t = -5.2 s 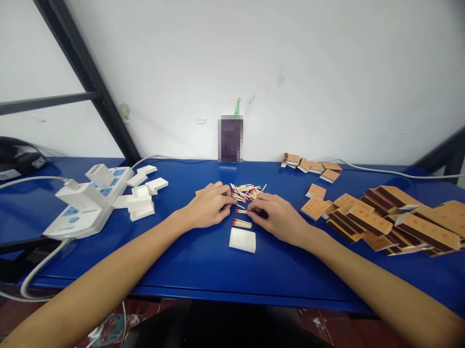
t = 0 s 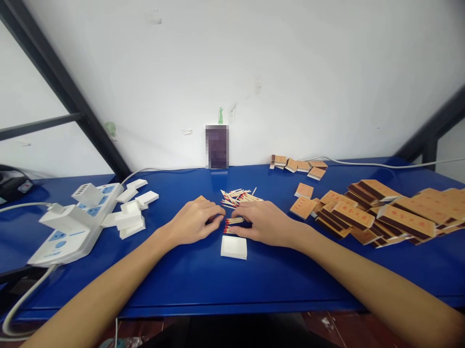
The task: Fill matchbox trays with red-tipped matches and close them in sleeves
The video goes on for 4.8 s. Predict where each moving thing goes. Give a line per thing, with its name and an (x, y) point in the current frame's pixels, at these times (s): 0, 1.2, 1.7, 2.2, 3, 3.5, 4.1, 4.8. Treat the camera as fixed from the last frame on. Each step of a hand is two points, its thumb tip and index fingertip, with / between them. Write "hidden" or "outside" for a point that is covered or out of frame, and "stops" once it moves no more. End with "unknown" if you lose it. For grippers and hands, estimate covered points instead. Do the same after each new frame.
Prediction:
left hand: (221, 217)/(225, 218) (232, 266)/(228, 244) (225, 223)/(228, 221) (218, 215)/(220, 212) (221, 218)/(226, 218) (219, 219)/(227, 215) (222, 219)/(223, 218) (216, 215)/(225, 212)
right hand: (229, 229)/(235, 224) (255, 195)/(252, 193) (233, 209)/(227, 204) (235, 215)/(231, 218) (248, 214)/(238, 217) (242, 217)/(235, 220) (245, 212)/(248, 217) (237, 214)/(233, 216)

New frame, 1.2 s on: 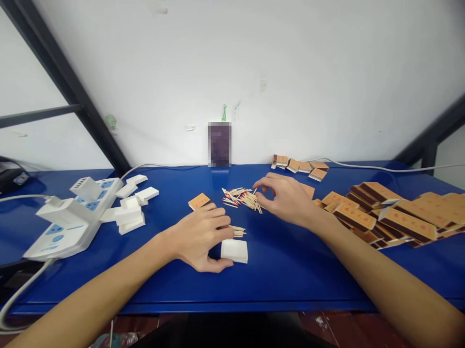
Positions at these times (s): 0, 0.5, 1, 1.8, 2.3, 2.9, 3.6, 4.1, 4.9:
left hand: (232, 264)/(229, 242) (227, 220)/(229, 219) (219, 212)/(221, 210) (222, 216)/(227, 215) (220, 217)/(227, 213) (223, 217)/(223, 216) (217, 213)/(226, 209) (224, 213)/(224, 214) (223, 213)/(234, 201)
right hand: (257, 193)/(254, 192) (235, 207)/(228, 202) (236, 213)/(232, 216) (249, 212)/(239, 215) (243, 215)/(236, 218) (246, 210)/(249, 215) (238, 212)/(234, 214) (239, 210)/(233, 213) (244, 202)/(236, 201)

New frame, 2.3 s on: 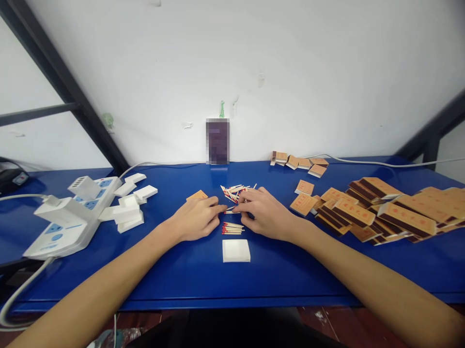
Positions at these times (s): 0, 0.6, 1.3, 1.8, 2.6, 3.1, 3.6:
left hand: (218, 214)/(226, 211) (222, 215)/(222, 213) (216, 210)/(224, 207) (222, 211)/(222, 212) (221, 211)/(232, 199) (223, 211)/(230, 202) (220, 210)/(230, 204)
right hand: (242, 213)/(234, 216) (245, 208)/(248, 212) (236, 210)/(232, 212) (237, 207)/(231, 211) (242, 199)/(235, 199) (238, 198)/(235, 199) (238, 198)/(232, 200)

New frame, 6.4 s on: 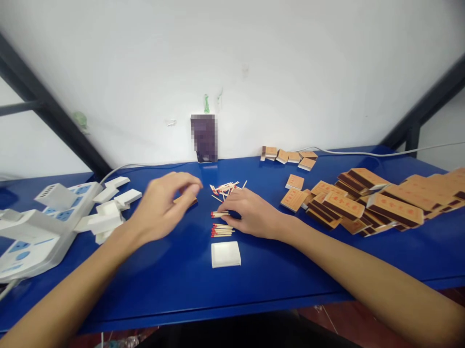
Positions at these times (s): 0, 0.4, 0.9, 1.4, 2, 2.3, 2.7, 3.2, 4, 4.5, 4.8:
right hand: (224, 214)/(219, 216) (232, 203)/(224, 204) (232, 201)/(221, 200) (232, 202)/(223, 203) (232, 202)/(224, 205) (231, 203)/(224, 206) (230, 205)/(221, 208) (227, 202)/(217, 206) (231, 202)/(225, 206) (234, 203)/(225, 202) (231, 206)/(221, 207)

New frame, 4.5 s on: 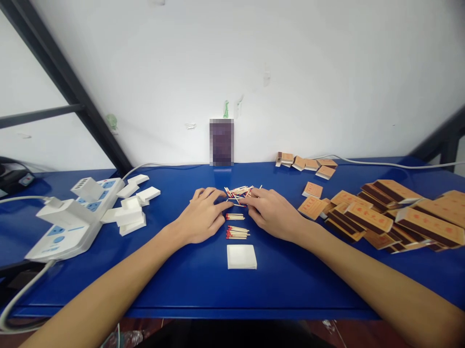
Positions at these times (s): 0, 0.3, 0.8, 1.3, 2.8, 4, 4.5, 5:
left hand: (222, 212)/(233, 206) (222, 212)/(232, 203) (224, 212)/(234, 206) (221, 210)/(230, 208) (222, 217)/(239, 211) (219, 208)/(225, 211) stops
right hand: (249, 205)/(239, 204) (246, 209)/(236, 209) (245, 202)/(239, 201) (243, 202)/(238, 202) (249, 201)/(251, 206) (245, 203)/(241, 203) (240, 206)/(237, 206) (239, 207)/(239, 208)

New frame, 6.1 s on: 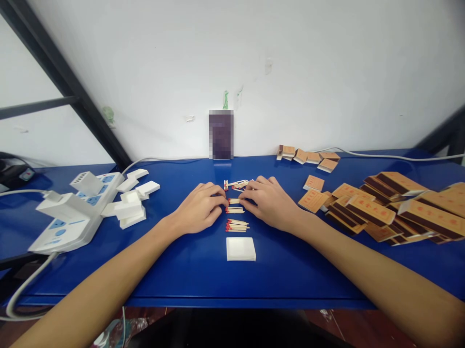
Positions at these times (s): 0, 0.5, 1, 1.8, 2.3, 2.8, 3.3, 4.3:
left hand: (221, 205)/(228, 209) (218, 202)/(226, 203) (217, 201)/(224, 201) (225, 205)/(230, 203) (230, 210)/(229, 207) (232, 213)/(228, 212) (226, 202)/(232, 191) (226, 202)/(230, 191)
right hand: (240, 199)/(242, 202) (240, 200)/(242, 203) (240, 200)/(240, 202) (236, 208)/(238, 206) (235, 209)/(239, 210) (236, 212)/(240, 214) (256, 196)/(251, 197) (247, 198)/(238, 201)

